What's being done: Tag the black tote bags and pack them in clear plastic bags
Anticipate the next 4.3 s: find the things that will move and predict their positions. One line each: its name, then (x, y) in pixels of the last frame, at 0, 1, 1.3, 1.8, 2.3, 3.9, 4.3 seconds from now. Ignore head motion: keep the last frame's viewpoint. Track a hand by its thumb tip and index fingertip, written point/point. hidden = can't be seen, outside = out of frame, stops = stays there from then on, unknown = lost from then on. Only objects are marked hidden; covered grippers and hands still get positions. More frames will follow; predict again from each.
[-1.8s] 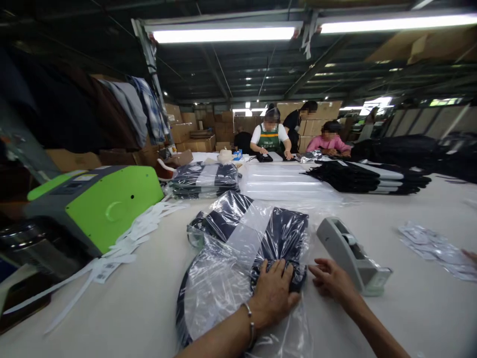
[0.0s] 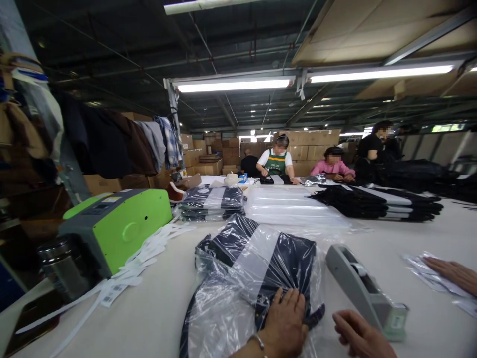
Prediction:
black tote bag in clear plastic bag: (252, 290) (248, 283) (244, 269) (246, 279) (246, 284) hidden (246, 295)
right hand: (330, 315)/(335, 328) (271, 299)/(264, 274) (264, 310)/(260, 283) (263, 310)/(260, 286) (261, 302)/(257, 283) outside outside

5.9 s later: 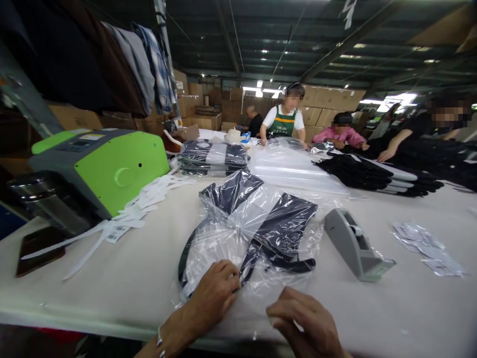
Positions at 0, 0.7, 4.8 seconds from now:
black tote bag in clear plastic bag: (243, 242) (242, 231) (239, 224)
left hand: (234, 290)/(240, 288) (219, 254)/(223, 246) (235, 225)/(231, 227)
right hand: (274, 322)/(269, 318) (244, 229)/(245, 232) unknown

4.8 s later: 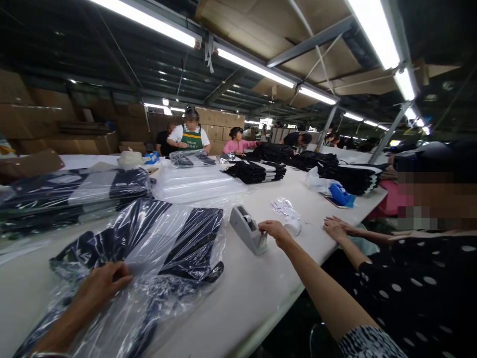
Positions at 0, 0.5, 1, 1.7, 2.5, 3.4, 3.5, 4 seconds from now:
black tote bag in clear plastic bag: (138, 271) (125, 278) (139, 284) (135, 283) (133, 281) (136, 280) (136, 279) (141, 277)
left hand: (130, 276)/(125, 282) (129, 276)/(125, 280) (124, 279)/(125, 279) (124, 279)/(124, 278) (128, 275)/(126, 279) (130, 276)/(125, 279) (130, 275)/(126, 278) (119, 274)/(122, 274)

